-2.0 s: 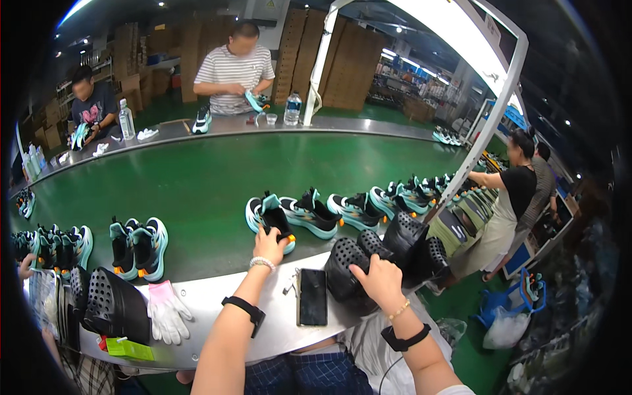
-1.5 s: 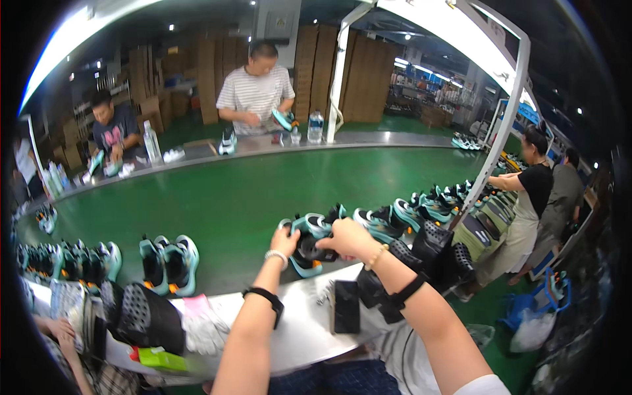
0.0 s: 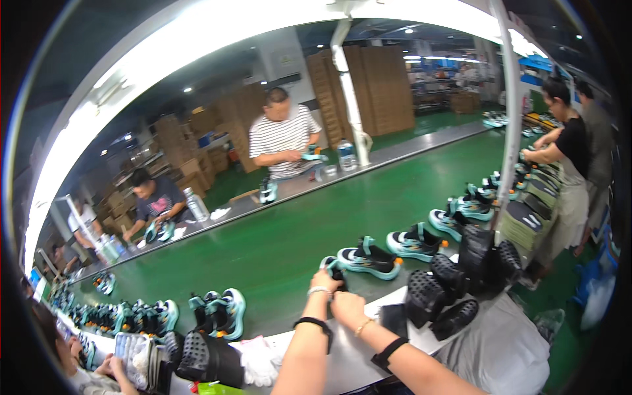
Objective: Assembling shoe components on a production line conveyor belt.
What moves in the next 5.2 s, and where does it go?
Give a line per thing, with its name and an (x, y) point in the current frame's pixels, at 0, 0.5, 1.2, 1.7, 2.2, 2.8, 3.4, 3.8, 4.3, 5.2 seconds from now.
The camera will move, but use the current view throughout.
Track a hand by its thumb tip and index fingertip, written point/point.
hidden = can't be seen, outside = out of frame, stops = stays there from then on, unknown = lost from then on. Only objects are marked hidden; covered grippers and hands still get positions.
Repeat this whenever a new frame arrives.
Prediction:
black and mint sneaker: (333, 272) (320, 285) (270, 298) stops
black and mint sneaker: (369, 259) (369, 259) (348, 265) (337, 277) (333, 279) (320, 277) (315, 281) (326, 277) (314, 281) (294, 286)
black perforated shoe insert: (446, 271) (446, 271) (438, 273) (423, 248) (326, 275) hidden hidden hidden hidden hidden
left hand: (341, 283)/(328, 268) (318, 291)/(309, 273) (372, 278)/(361, 274) (343, 301)/(336, 289) (341, 302)/(334, 291) (333, 306)/(327, 298) (317, 305)/(313, 299) (319, 304)/(312, 296) (306, 277)/(308, 278) (331, 264)/(323, 252)
right hand: (335, 299)/(338, 301) (321, 318)/(322, 310) (440, 286)/(452, 269) (427, 266)/(438, 247) (328, 280)/(339, 272) (325, 276)/(329, 273) (307, 297)/(310, 289) (308, 295)/(313, 283) (388, 372)/(383, 372) (434, 292)/(446, 284)

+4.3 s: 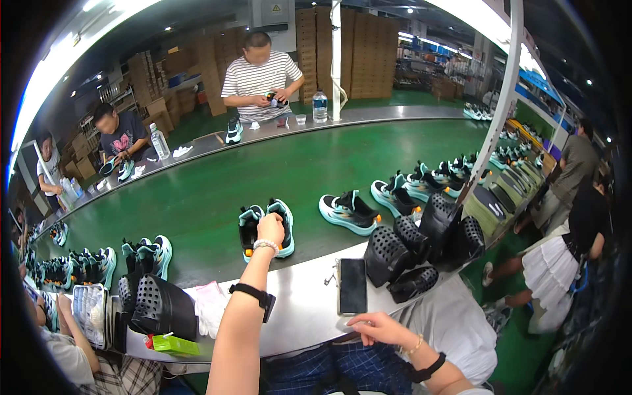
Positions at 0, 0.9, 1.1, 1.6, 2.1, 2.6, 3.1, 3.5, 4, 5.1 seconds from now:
black and mint sneaker: (281, 227) (260, 231) stops
black and mint sneaker: (350, 212) (350, 212) (344, 214) (317, 226) (300, 231) (301, 232) (297, 233) (293, 230) (287, 233) (261, 236)
black perforated shoe insert: (386, 247) (386, 247) (383, 244) (397, 234) (312, 230) (299, 228) hidden hidden hidden hidden
left hand: (276, 220)/(278, 222) (303, 209)/(296, 196) (348, 218)/(327, 198) (306, 213)/(300, 217) (290, 213)/(285, 214) (292, 215)/(287, 221) (291, 220)/(284, 226) (298, 233)/(282, 212) (293, 240)/(277, 218) (286, 220)/(280, 188)
right hand: (353, 327)/(347, 327) (406, 251)/(417, 246) (393, 251)/(408, 255) (389, 248)/(411, 249) (310, 224)/(332, 226) (293, 231)/(305, 228) (291, 227)/(301, 230) (295, 255)/(297, 249) (290, 257)/(291, 250) (362, 261)/(399, 218)

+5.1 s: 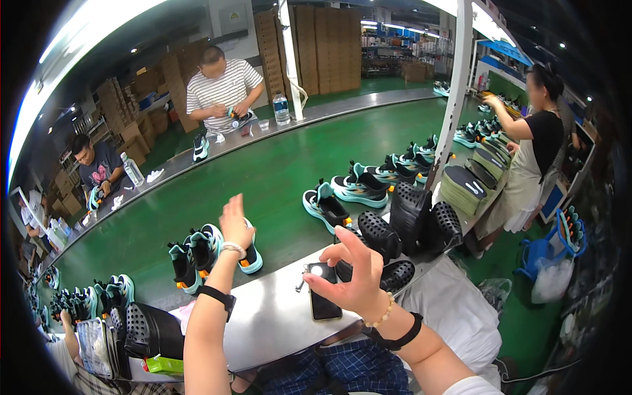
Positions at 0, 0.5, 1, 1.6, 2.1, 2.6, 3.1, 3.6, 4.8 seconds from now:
black and mint sneaker: (327, 207) (319, 205) (274, 232) (249, 240) (237, 244) (234, 243) (225, 252) (197, 255) (193, 244)
black perforated shoe insert: (376, 230) (373, 229) (374, 229) (277, 233) (264, 238) hidden hidden hidden hidden
left hand: (250, 230)/(237, 200) (327, 234)/(329, 214) (289, 255)/(281, 239) (274, 264)/(263, 248) (266, 268)/(262, 253) (264, 263)/(256, 256) (262, 266)/(254, 259) (234, 268)/(227, 257) (270, 302)/(270, 290)
right hand: (301, 273)/(331, 224) (393, 243)/(390, 227) (376, 244)/(389, 228) (274, 240)/(285, 229) (256, 246)/(261, 237) (255, 244)/(259, 238) (250, 244)/(253, 236) (251, 249)/(248, 249) (276, 304)/(274, 284)

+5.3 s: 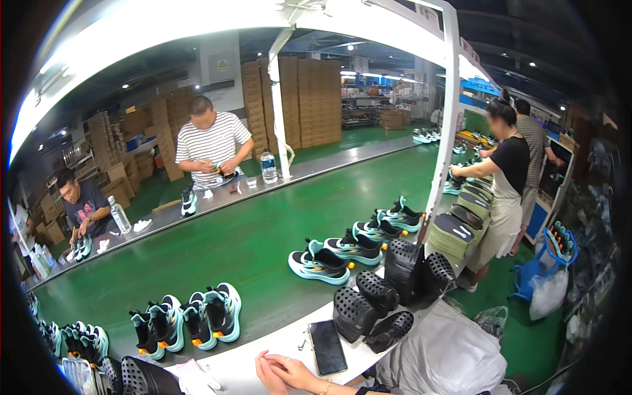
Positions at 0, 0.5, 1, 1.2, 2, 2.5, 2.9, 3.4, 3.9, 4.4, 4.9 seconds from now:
left hand: (267, 361)/(273, 358) (275, 363)/(270, 356) (291, 370)/(272, 361) (290, 370)/(274, 363) (284, 366)/(282, 360) (274, 362)/(286, 362) (277, 362)/(285, 359) (279, 362)/(284, 360) (282, 361)/(281, 355) stops

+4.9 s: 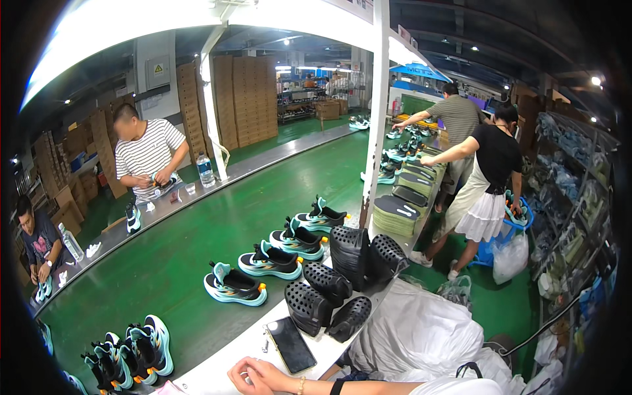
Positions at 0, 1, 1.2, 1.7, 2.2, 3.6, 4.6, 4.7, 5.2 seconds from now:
black and mint sneaker: (235, 285) (235, 285) (235, 285) (214, 296) (215, 304) (210, 310) (199, 307) (171, 336) (197, 319)
black perforated shoe insert: (307, 303) (307, 303) (307, 303) (303, 301) (285, 278) hidden hidden hidden hidden
left hand: (250, 368)/(246, 364) (247, 368)/(247, 364) (235, 367)/(239, 364) (244, 305)/(230, 292) (222, 309)/(215, 303) (201, 296)/(200, 293) (222, 311)/(200, 291) (204, 326)/(184, 310) (198, 323)/(180, 310)
right hand: (246, 375)/(243, 369) (247, 370)/(240, 363) (255, 368)/(249, 358) (308, 306)/(329, 298) (280, 290)/(309, 282) (204, 309)/(215, 307) (220, 341)/(217, 327) (207, 355)/(200, 340) (310, 294)/(311, 276)

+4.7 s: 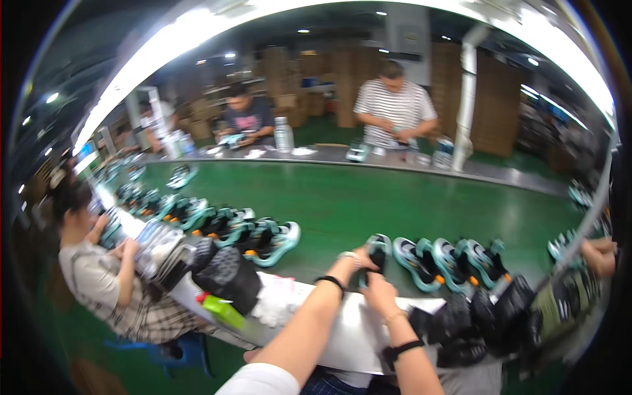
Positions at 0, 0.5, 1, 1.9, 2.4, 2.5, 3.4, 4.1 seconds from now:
black and mint sneaker: (375, 259) (402, 268) (394, 262) stops
black and mint sneaker: (418, 263) (418, 263) (425, 259) (425, 281) (425, 278) (426, 275) (404, 271) (404, 266)
black perforated shoe insert: hidden hidden (500, 324) (428, 271) hidden hidden hidden hidden
left hand: (398, 276)/(397, 255) (399, 270)/(396, 252) (458, 288)/(461, 276) (416, 293)/(420, 282) (412, 294)/(408, 289) (413, 293)/(410, 287) (403, 292)/(400, 286) (409, 260)/(403, 236)
right hand: (383, 292)/(391, 280) (497, 319)/(508, 310) (494, 339)/(511, 332) (426, 271)/(435, 270) (424, 271)/(424, 271) (424, 269)/(426, 269) (410, 267)/(409, 268) (398, 289)/(404, 279)

